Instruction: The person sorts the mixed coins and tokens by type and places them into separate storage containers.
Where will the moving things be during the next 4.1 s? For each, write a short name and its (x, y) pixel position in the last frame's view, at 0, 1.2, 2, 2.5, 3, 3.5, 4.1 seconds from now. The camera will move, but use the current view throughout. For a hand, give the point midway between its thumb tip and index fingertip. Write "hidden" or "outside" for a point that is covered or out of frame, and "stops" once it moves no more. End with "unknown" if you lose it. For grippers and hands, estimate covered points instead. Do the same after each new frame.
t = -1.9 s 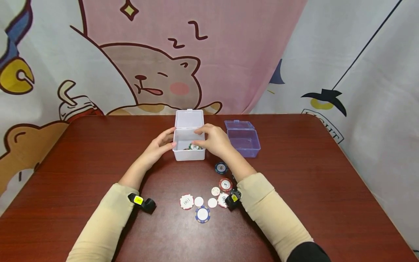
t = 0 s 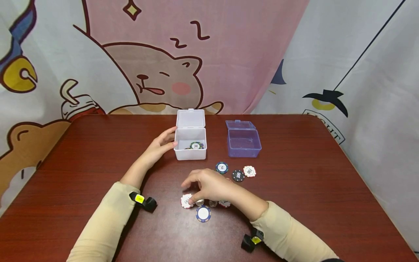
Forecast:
white 100 poker chip with red edge: (187, 201) (188, 201) (187, 197) (188, 183) (191, 160) (194, 144) (194, 139)
right hand: (189, 196) (191, 205) (190, 199) (190, 184) (194, 161) (196, 145) (197, 139)

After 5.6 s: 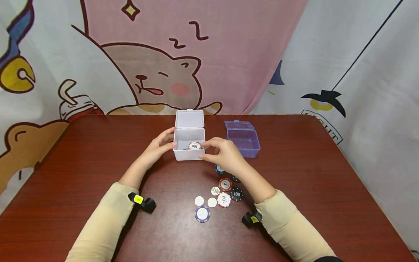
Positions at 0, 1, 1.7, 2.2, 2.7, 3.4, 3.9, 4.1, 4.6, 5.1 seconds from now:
dark blue poker chip with white center: (219, 170) (219, 170) (220, 168) (220, 170) (220, 168) (211, 160) (205, 150) (201, 146) (194, 139) (195, 139)
right hand: (205, 152) (222, 166) (223, 168) (223, 170) (222, 169) (213, 160) (206, 151) (203, 147) (196, 139) (196, 139)

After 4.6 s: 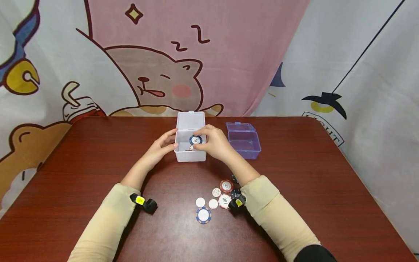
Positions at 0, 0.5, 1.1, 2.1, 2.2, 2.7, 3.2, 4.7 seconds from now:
right hand: (197, 140) (197, 140) (198, 140) (216, 160) (219, 162) (232, 171) (239, 179) (240, 179)

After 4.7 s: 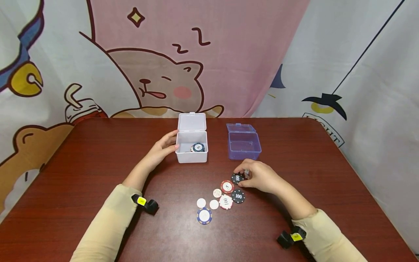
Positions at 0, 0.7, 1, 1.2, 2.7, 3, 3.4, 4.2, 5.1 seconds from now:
black 100 poker chip: (238, 178) (238, 180) (239, 179) (238, 177) (203, 144) (198, 141) (198, 142) (198, 147) (198, 147)
right hand: (241, 180) (241, 182) (241, 182) (240, 179) (204, 146) (200, 142) (199, 142) (202, 143) (220, 172)

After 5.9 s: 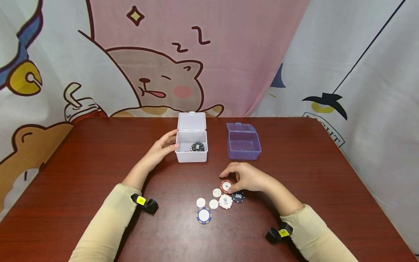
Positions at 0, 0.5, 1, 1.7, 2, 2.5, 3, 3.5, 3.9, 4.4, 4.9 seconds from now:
red poker chip with white center: (227, 186) (226, 185) (226, 185) (225, 183) (224, 182) (220, 173) (212, 159) (202, 144) (198, 142) (196, 140) (197, 146)
right hand: (228, 186) (229, 186) (229, 187) (228, 185) (226, 184) (222, 175) (214, 160) (205, 147) (200, 143) (198, 142) (199, 139)

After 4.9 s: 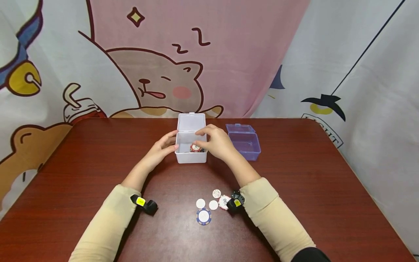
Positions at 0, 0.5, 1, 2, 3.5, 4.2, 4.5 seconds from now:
right hand: (199, 139) (208, 158) (223, 172) (240, 199) (243, 200) stops

